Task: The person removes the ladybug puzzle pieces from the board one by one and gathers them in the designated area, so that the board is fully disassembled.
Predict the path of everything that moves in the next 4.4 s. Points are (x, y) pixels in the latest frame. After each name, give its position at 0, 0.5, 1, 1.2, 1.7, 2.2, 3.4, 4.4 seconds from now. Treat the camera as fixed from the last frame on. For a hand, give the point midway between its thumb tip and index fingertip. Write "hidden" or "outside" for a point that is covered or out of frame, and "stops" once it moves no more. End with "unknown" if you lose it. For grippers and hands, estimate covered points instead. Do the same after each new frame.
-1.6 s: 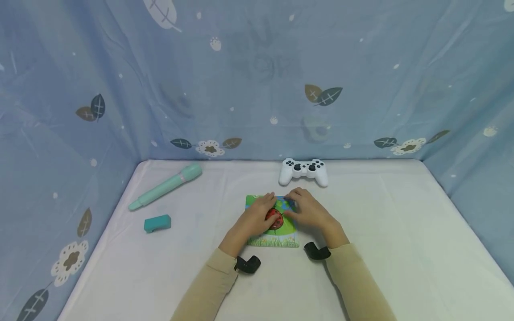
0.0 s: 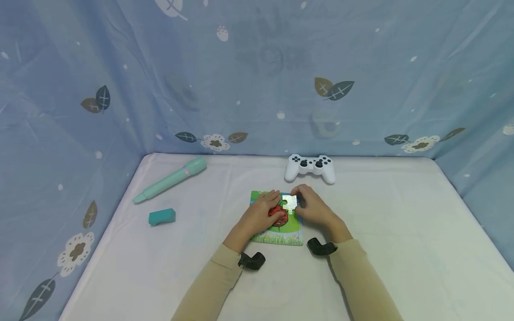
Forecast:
blue and green corner puzzle piece: (289, 202) (289, 201) (310, 196) (332, 198) (383, 206) (397, 206) stops
right hand: (297, 203) (293, 202) (315, 196) (337, 197) (389, 203) (403, 203) (396, 196) (288, 200)

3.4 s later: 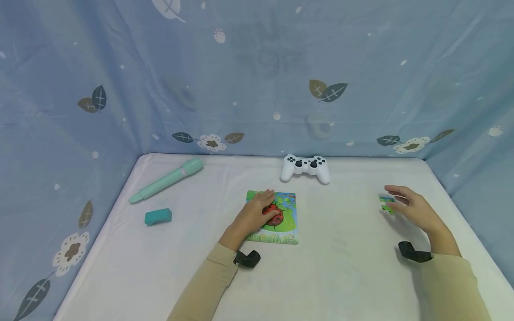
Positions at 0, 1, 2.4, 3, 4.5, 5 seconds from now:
blue, green and red edge puzzle piece: hidden (271, 201) (272, 200) (273, 197) (356, 198) (358, 200)
left hand: (279, 204) (262, 209) stops
right hand: (388, 195) (283, 199) (275, 202) (278, 199) (363, 200) (365, 201)

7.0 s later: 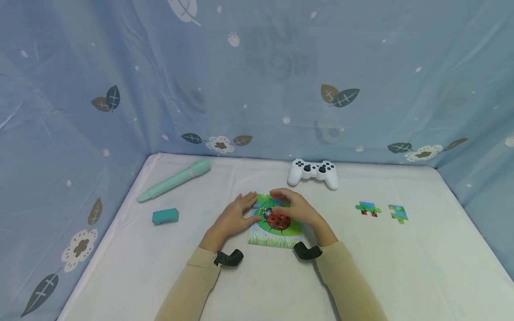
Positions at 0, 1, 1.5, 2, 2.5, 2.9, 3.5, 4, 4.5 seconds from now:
green corner puzzle piece with ladybug eye: (263, 204) (263, 205) (263, 205) (263, 203) (264, 202) (266, 201) (295, 195) (330, 202) (333, 203)
right hand: (272, 202) (268, 212) (268, 212) (268, 208) (269, 203) (269, 202) (302, 195) (338, 201) (340, 203)

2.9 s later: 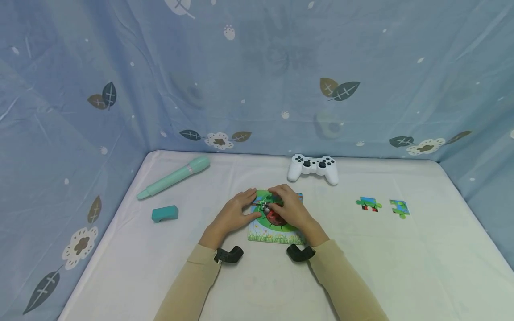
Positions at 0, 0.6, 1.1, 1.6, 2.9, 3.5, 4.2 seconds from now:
green corner puzzle piece with ladybug eye: (265, 198) (294, 191) (330, 198) stops
left hand: (260, 204) (260, 204) (260, 204) (260, 204) (277, 215) (279, 218) (280, 218)
right hand: (269, 198) (301, 192) (338, 197) (341, 199) (298, 214) stops

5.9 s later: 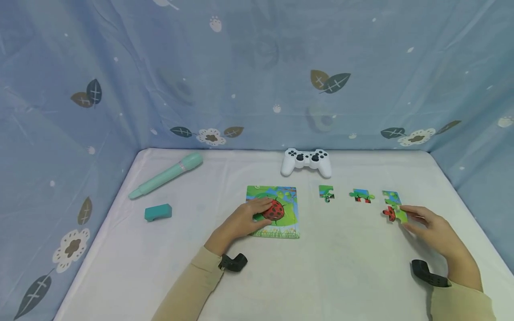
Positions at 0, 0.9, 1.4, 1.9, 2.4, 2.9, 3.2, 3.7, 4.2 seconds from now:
right hand: (404, 215) (407, 221) (409, 217) (373, 208) (295, 213) (272, 207) (272, 209) (273, 208) (276, 202)

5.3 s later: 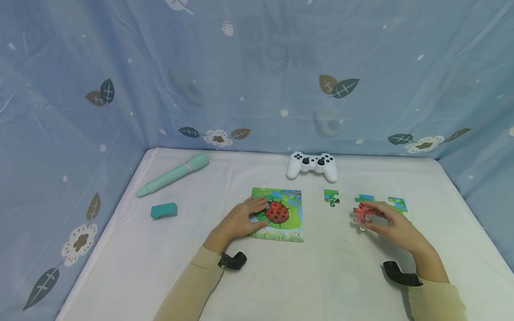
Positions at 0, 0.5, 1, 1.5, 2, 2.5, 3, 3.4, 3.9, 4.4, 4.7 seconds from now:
red black-spotted puzzle piece: (362, 215) (372, 221) stops
left hand: (270, 215) (270, 214) (270, 215) (270, 215) (262, 210) stops
right hand: (364, 213) (377, 221) (376, 221) (373, 218) (335, 215) (282, 215) (266, 213) stops

